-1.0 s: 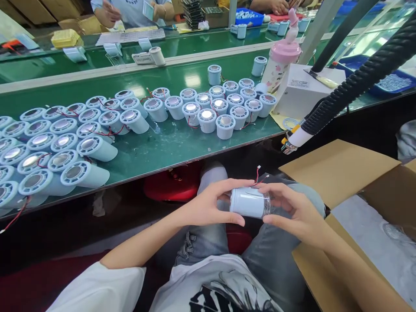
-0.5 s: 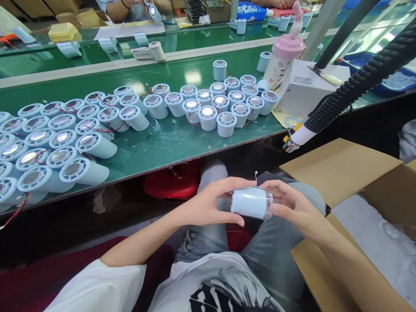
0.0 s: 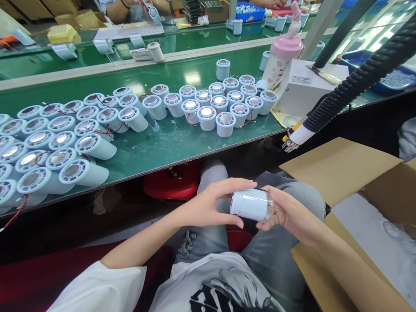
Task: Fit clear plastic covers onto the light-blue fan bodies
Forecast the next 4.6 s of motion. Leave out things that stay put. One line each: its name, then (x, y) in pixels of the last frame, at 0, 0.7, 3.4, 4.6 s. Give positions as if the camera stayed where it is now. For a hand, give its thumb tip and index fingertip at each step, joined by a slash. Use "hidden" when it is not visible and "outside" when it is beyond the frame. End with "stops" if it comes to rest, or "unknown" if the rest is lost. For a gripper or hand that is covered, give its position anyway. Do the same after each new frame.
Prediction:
light-blue fan body: (249, 205) (263, 177) hidden hidden
clear plastic cover: (261, 207) (271, 184) hidden hidden
light-blue fan body: hidden hidden (241, 174) (247, 192)
left hand: (242, 232)/(259, 187) (263, 183)/(267, 155) (246, 159)/(252, 171) (253, 208)/(251, 179)
right hand: (266, 190)/(256, 201) (270, 175)/(257, 179) outside (260, 202)/(255, 191)

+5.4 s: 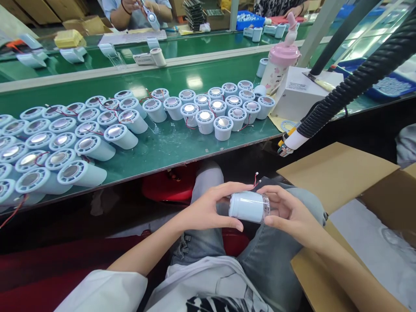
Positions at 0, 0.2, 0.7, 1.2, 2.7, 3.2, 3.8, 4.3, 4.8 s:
light-blue fan body: (247, 206) (248, 209) (251, 213) (249, 205) hidden (215, 70) stops
clear plastic cover: (258, 208) (259, 211) (262, 215) (260, 207) hidden (215, 72) stops
light-blue fan body: hidden hidden hidden (148, 126) hidden (114, 122) (207, 190) (238, 198) (239, 199)
clear plastic cover: hidden hidden hidden hidden hidden hidden (245, 202) (263, 198) (257, 204)
left hand: (246, 234)/(254, 188) (245, 237)/(254, 191) (244, 241)/(258, 196) (250, 226)/(250, 189) unknown
right hand: (262, 218)/(257, 195) (263, 210)/(256, 196) (267, 193)/(256, 217) (265, 218)/(251, 197) unknown

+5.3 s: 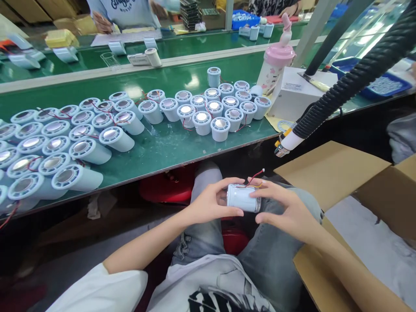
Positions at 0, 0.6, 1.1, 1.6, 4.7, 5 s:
light-blue fan body: (242, 198) (242, 206) (244, 207) (247, 209) hidden hidden
clear plastic cover: (252, 200) (252, 208) (254, 209) (258, 211) hidden hidden
light-blue fan body: (116, 139) (116, 139) (116, 139) (116, 139) (185, 200) (216, 219)
clear plastic cover: hidden hidden hidden hidden (234, 212) (244, 197)
left hand: (245, 217)/(245, 183) (240, 232)/(250, 187) (240, 232)/(251, 188) (240, 235)/(253, 191) (196, 179)/(201, 189) (231, 199)/(233, 210)
right hand: (255, 212)/(251, 199) (255, 219)/(252, 196) (259, 206)/(253, 194) (264, 190)/(256, 210) (239, 222)/(223, 206) (245, 204)/(227, 187)

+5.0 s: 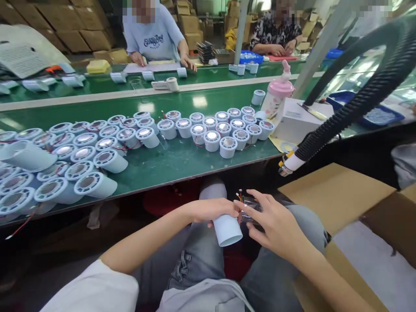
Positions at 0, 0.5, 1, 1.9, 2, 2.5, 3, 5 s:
light-blue fan body: (228, 230) (244, 210) (245, 210) (243, 218) (243, 217) (245, 220) (246, 218) (193, 98)
clear plastic cover: (252, 213) (259, 217) (254, 214) (253, 220) (254, 221) (256, 223) (257, 221) (194, 101)
left hand: (239, 214)/(241, 225) (252, 227)/(250, 201) (248, 226)/(249, 198) (241, 244)/(250, 201) (241, 243)/(250, 201) (241, 246)/(253, 204) (244, 239)/(251, 205) (159, 131)/(149, 133)
right hand: (252, 220)/(235, 202) (257, 210)/(259, 225) (256, 222)/(249, 209) (256, 225)/(252, 208) (256, 218)/(252, 207) (260, 204)/(254, 222) (263, 206)/(249, 225) unknown

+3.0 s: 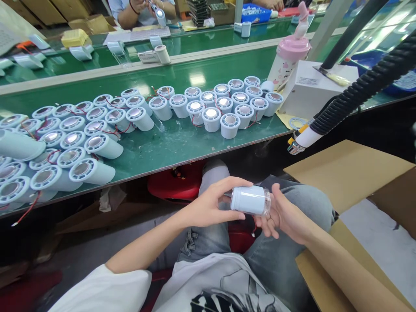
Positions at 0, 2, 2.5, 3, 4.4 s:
light-blue fan body: (248, 199) (179, 56) stops
clear plastic cover: (260, 202) (181, 62) stops
light-blue fan body: (140, 119) (140, 119) (136, 144) (215, 192) (246, 193)
clear plastic cover: hidden hidden hidden (246, 188) (257, 195)
left hand: (247, 221)/(253, 187) (148, 109)/(136, 112) (155, 139)/(146, 136) (216, 162)/(227, 188) (246, 216)/(252, 175)

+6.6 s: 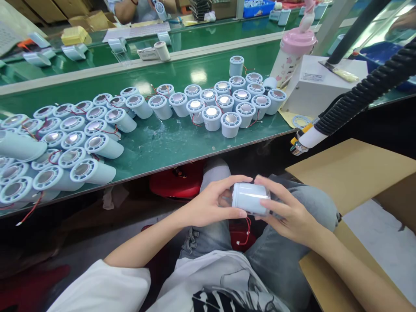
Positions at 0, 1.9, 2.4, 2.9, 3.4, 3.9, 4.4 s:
light-blue fan body: (250, 198) (184, 65) stops
clear plastic cover: (260, 200) (185, 68) stops
light-blue fan body: (121, 120) (121, 120) (132, 144) (181, 161) (237, 204) (245, 196) (250, 195)
clear plastic cover: hidden hidden hidden (269, 198) (263, 195) (264, 200) (260, 197)
left hand: (249, 218)/(252, 180) (123, 117)/(113, 118) (141, 154)/(135, 140) (179, 149)/(183, 157) (251, 196)/(253, 204) (253, 218)/(257, 187) (253, 213)/(254, 178)

